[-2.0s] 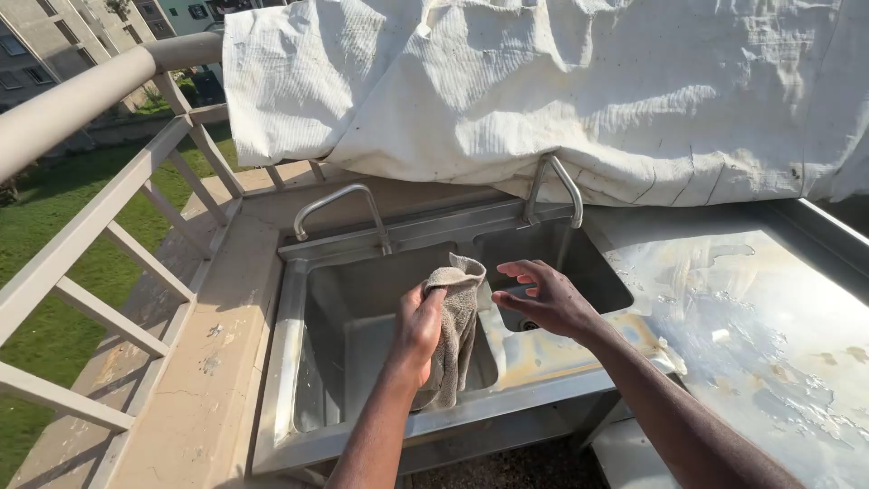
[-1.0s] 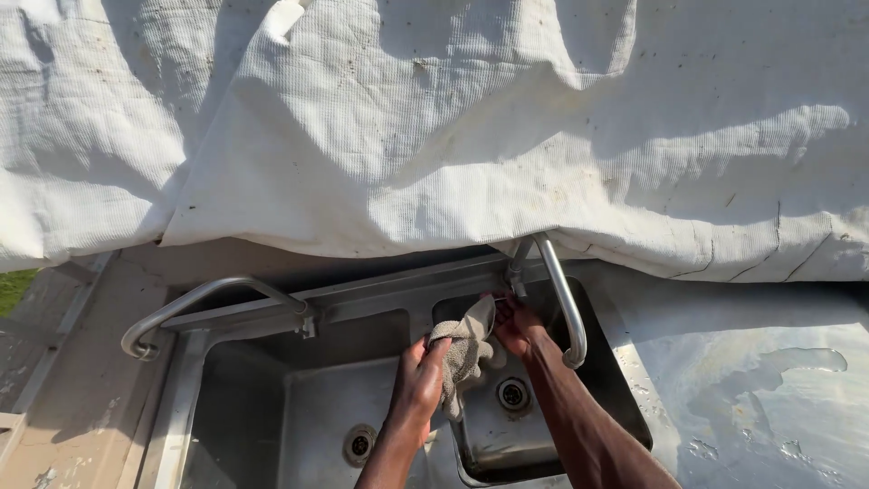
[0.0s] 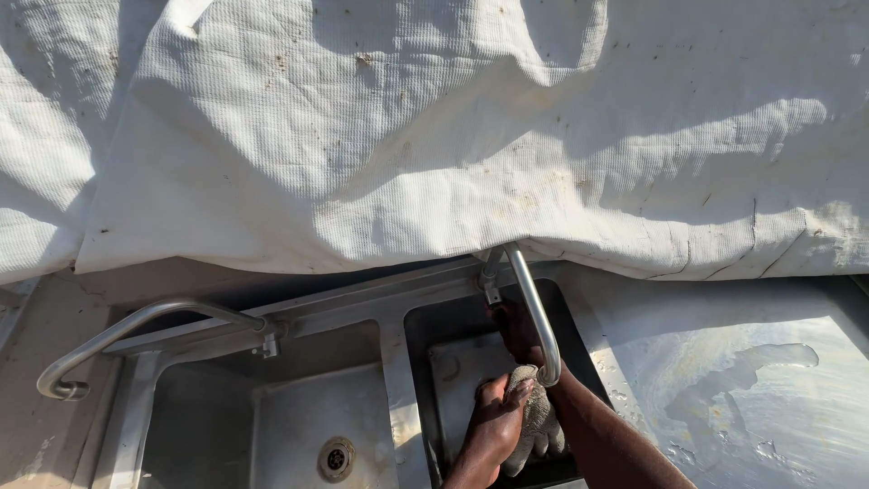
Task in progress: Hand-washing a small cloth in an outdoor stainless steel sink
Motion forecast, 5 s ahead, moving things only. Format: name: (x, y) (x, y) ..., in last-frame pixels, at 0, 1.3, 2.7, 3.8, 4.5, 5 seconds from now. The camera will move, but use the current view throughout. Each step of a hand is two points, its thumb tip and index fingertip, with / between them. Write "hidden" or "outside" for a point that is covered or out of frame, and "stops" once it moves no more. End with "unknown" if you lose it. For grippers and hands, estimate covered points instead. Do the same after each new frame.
small grey-beige cloth: (532, 418) (529, 427) (516, 404) (515, 391) (505, 396) (527, 421)
left hand: (528, 377)/(527, 402) (497, 381)/(495, 384) (530, 371)/(524, 362) (493, 351)/(507, 353) (488, 359)/(503, 366) (497, 360)/(509, 373)
right hand: (493, 318)/(488, 320) (524, 334)/(537, 358) (528, 357)/(526, 361) (494, 368)/(505, 379) (478, 365)/(486, 378) (528, 345)/(540, 366)

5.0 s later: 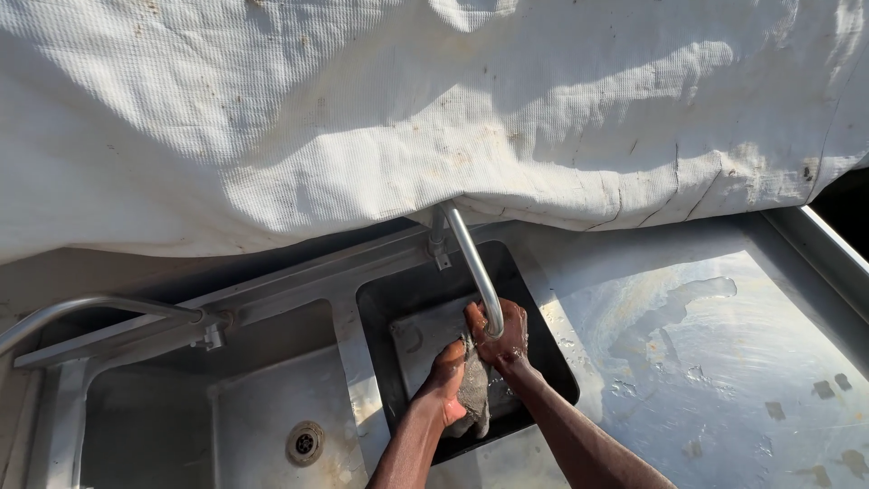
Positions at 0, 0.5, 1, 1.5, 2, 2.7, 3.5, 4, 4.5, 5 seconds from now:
small grey-beige cloth: (474, 380) (464, 402) (467, 362) (480, 381) (472, 399) (478, 357) (470, 345) (466, 355) (473, 370) (491, 347)
left hand: (439, 325)/(456, 338) (439, 307)/(451, 330) (426, 365)/(444, 331) (470, 339)/(474, 346) (490, 318)/(497, 326) (494, 321)/(486, 322) (457, 304)/(470, 328) (457, 314)/(461, 311) (471, 330)/(477, 334) (473, 356)/(452, 319)
right hand: (472, 307)/(484, 327) (442, 325)/(453, 343) (486, 336)/(482, 321) (456, 305)/(492, 332) (456, 330)/(474, 339) (480, 330)/(485, 332) (471, 305)/(477, 333) (446, 329)/(449, 334) (464, 311)/(491, 325) (497, 324)/(499, 312)

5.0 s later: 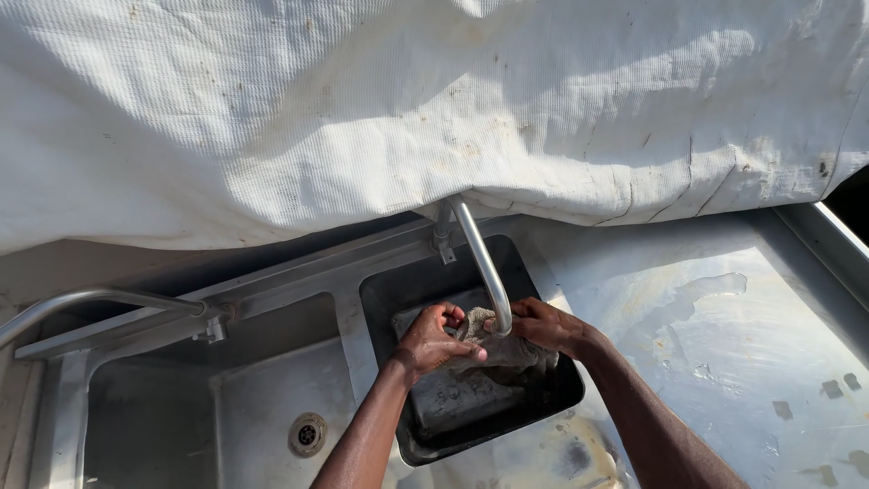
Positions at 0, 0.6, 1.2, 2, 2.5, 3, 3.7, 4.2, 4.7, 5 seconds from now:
small grey-beige cloth: (500, 348) (477, 341) (473, 335) (478, 343) (482, 354) (472, 348) (504, 355) (477, 346) (465, 362) (471, 351)
left hand: (482, 357)/(460, 318) (465, 298)/(466, 305) (466, 319)/(473, 318) (470, 322)/(461, 319) (468, 331)/(481, 310) (485, 324)/(489, 330) (488, 366)/(476, 348) (458, 303)/(470, 313) (475, 312)/(484, 336) (478, 325)/(473, 350)
right hand: (506, 324)/(508, 311) (492, 313)/(489, 309) (458, 320)/(479, 339) (476, 317)/(486, 316) (456, 313)/(477, 324) (456, 332)/(464, 346) (481, 338)/(488, 352) (483, 316)/(494, 318) (451, 350)/(460, 345) (456, 333)/(465, 346)

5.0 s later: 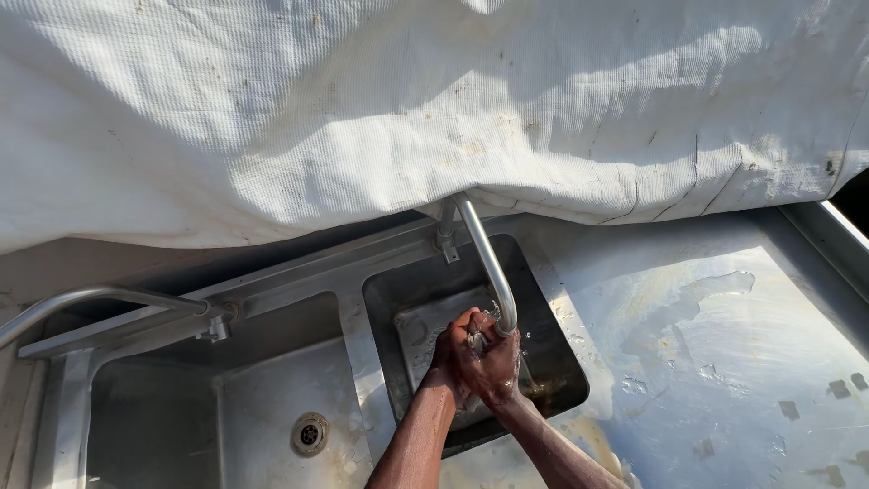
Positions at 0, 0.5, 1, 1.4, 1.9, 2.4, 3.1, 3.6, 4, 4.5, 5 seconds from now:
small grey-beige cloth: (477, 345) (486, 358) (481, 306) (486, 350) (484, 345) (482, 347) (490, 336) (477, 341) (484, 362) (485, 341) (499, 349)
left hand: (483, 320)/(478, 345) (478, 301)/(470, 308) (461, 287)/(454, 288) (487, 335)/(496, 300) (470, 305)/(504, 312) (489, 289)/(459, 302) (475, 290)/(479, 329) (466, 339)/(472, 329) (482, 324)/(499, 319) (475, 308)/(467, 346) (491, 358)/(489, 359)
right hand: (462, 328)/(471, 341) (477, 323)/(489, 329) (505, 286)/(506, 299) (489, 294)/(498, 319) (484, 296)/(498, 296) (475, 324)/(504, 342) (489, 300)/(511, 316) (459, 329)/(477, 349) (502, 298)/(467, 307) (476, 309)/(505, 326) (504, 297)/(497, 310)

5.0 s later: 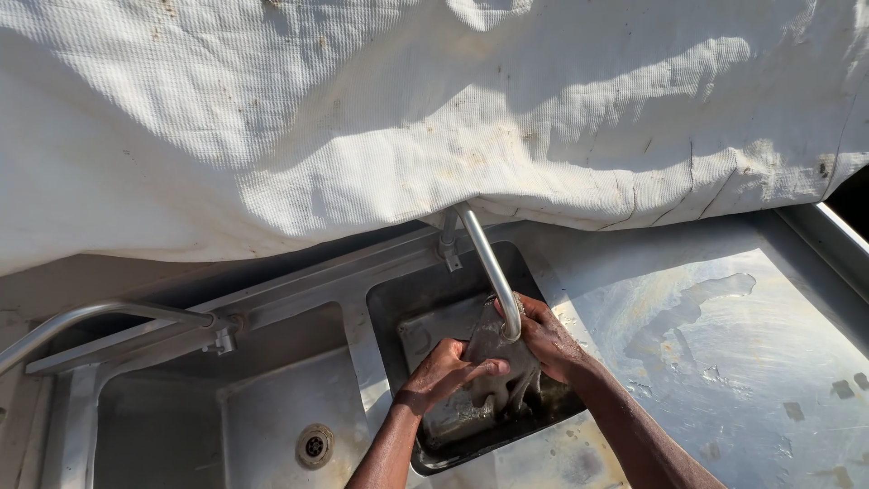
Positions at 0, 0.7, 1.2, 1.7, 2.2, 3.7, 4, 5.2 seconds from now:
small grey-beige cloth: (500, 356) (475, 334) (493, 373) (492, 352) (469, 347) (477, 360) (489, 387) (505, 344)
left hand: (492, 365)/(490, 366) (468, 327)/(475, 323) (481, 341)/(473, 359) (478, 380)/(464, 377) (453, 318)/(465, 313) (452, 344)/(456, 345) (471, 346)/(470, 350) (477, 366)/(465, 367)
right hand: (504, 304)/(497, 317) (460, 320)/(484, 345) (476, 370)/(474, 351) (495, 329)/(497, 340) (444, 341)/(488, 363) (460, 339)/(484, 352) (474, 319)/(487, 330) (515, 311)/(515, 315)

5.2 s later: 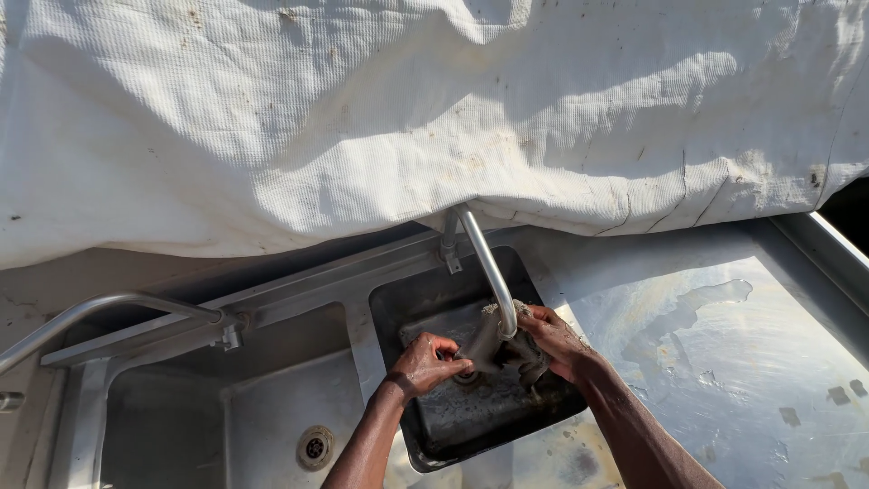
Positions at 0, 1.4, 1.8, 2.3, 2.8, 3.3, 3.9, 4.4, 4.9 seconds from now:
small grey-beige cloth: (500, 345) (483, 347) (475, 372) (501, 355) (492, 373) (482, 371) (486, 352) (468, 347) (481, 383)
left hand: (473, 366)/(460, 366) (480, 331)/(484, 336) (475, 340)/(495, 332) (486, 348)/(481, 366) (487, 344)/(493, 339) (475, 335)/(462, 353) (494, 373)/(483, 373) (462, 311)/(476, 322) (457, 337)/(466, 347)
right hand: (510, 313)/(511, 317) (472, 330)/(487, 340) (468, 333)/(459, 334) (500, 300)/(498, 305) (482, 296)/(513, 328) (476, 313)/(487, 328) (475, 317)/(503, 337) (444, 342)/(461, 358) (462, 329)/(491, 330)

